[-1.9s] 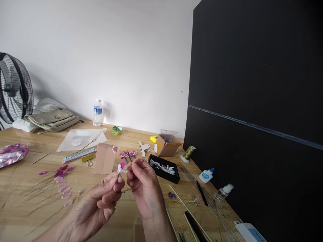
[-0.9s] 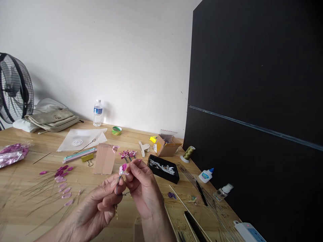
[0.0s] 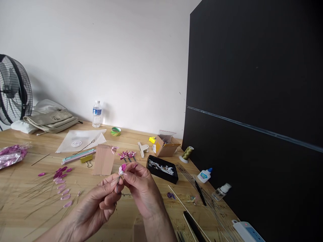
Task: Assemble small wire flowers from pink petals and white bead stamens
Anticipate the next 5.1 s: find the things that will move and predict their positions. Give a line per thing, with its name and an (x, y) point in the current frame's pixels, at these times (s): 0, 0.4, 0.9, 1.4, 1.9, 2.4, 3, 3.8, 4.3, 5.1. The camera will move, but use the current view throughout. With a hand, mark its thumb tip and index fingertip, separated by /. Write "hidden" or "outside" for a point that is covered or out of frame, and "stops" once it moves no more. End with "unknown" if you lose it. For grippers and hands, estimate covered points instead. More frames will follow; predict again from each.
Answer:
pink wire flower with white bead: (122, 169) (124, 172) (127, 174) (127, 174) (127, 176) (128, 179) (128, 181) (128, 180) (128, 180) (125, 175)
left hand: (119, 185)/(119, 181) (122, 184)/(123, 182) (124, 185)/(122, 183) (124, 185)/(122, 180) (125, 181)/(126, 181) (124, 185)/(128, 183) (125, 183)/(124, 197) (125, 184)/(128, 187) (125, 185)/(130, 182) (120, 182)/(127, 177)
right hand: (124, 172)/(126, 173) (127, 174)/(125, 173) (135, 164)/(126, 166) (141, 165)/(128, 157) (135, 163)/(127, 167) (129, 173)/(129, 178) (133, 174)/(130, 181) (136, 175)/(129, 181) (136, 175)/(133, 185) (129, 177)/(129, 183)

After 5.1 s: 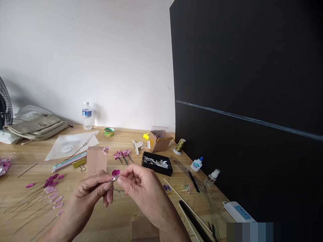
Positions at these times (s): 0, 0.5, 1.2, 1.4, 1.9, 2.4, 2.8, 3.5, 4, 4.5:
left hand: (111, 183)/(117, 177) (112, 181)/(116, 181) (114, 185)/(115, 185) (114, 187)/(117, 187) (112, 179)/(114, 180) (109, 180)/(113, 176) (112, 178)/(117, 179) (112, 180)/(117, 180) (113, 180)/(119, 186) (114, 181)/(117, 194)
right hand: (119, 176)/(119, 182) (121, 175)/(115, 183) (119, 177)/(114, 175) (121, 173)/(121, 176) (119, 174)/(122, 173) (116, 172)/(115, 175) (116, 173)/(118, 179) (117, 173)/(117, 180) (115, 178)/(117, 186) (117, 179)/(118, 185)

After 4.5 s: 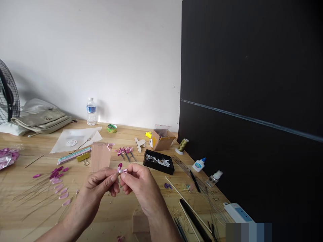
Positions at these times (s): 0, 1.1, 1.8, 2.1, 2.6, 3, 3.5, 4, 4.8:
pink wire flower with white bead: (121, 169) (124, 171) (120, 167) (132, 194) (130, 191) (125, 177) (124, 175) (124, 171) (105, 166)
dark green thread with small bobbin: hidden (123, 182) (126, 178) (128, 184) hidden hidden hidden (119, 197) (116, 186)
left hand: (119, 176)/(122, 188) (119, 177)/(123, 181) (116, 173)/(117, 181) (123, 192)/(126, 205) (124, 188)/(122, 201) (119, 179)/(120, 189) (118, 176)/(117, 182) (120, 175)/(118, 181) (98, 172)/(99, 171)
right hand: (122, 174)/(123, 180) (130, 186)/(124, 199) (133, 183)/(137, 197) (128, 171)/(134, 184) (125, 178)/(130, 191) (118, 193)/(116, 206) (117, 192)/(118, 207) (121, 190)/(121, 204) (122, 178)/(126, 180)

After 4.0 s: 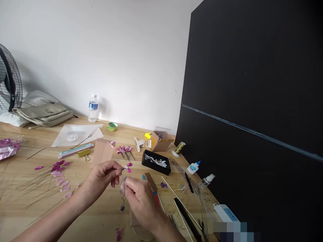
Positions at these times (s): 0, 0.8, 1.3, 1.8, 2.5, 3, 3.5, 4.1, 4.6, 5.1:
pink wire flower with white bead: (128, 167) (114, 161) (97, 139) (79, 116) (121, 161) (126, 165) (126, 168) (132, 166) (134, 173) (138, 188)
dark green thread with small bobbin: (123, 192) (122, 180) (117, 160) (120, 158) (117, 177) (120, 182) (121, 176) (126, 180) (129, 180) hidden
left hand: (124, 171)/(122, 177) (108, 167)/(109, 165) unknown
right hand: (124, 185)/(124, 197) (126, 174)/(129, 176) (135, 172)/(134, 176) (135, 170)/(136, 175) (118, 175)/(115, 182) (126, 176)/(128, 164) (125, 184)/(122, 195) (126, 187)/(128, 199) (129, 182)/(131, 194) (137, 175)/(138, 186)

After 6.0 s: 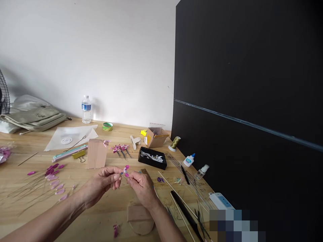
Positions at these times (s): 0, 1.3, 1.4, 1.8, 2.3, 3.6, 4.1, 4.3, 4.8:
left hand: (121, 174)/(124, 173) (117, 175)/(120, 178) (117, 175)/(120, 179) (119, 175)/(120, 180) (116, 174)/(118, 177) (117, 175)/(118, 180) stops
right hand: (127, 178)/(132, 188) (123, 171)/(121, 180) (123, 173)/(121, 179) (125, 171)/(122, 177) (126, 168)/(121, 173) (123, 172)/(124, 177) (123, 172)/(123, 176) stops

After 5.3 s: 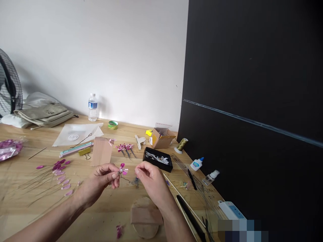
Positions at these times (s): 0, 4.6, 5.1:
right hand: (137, 168)/(136, 174) (68, 163)/(63, 167) (68, 163)/(63, 166)

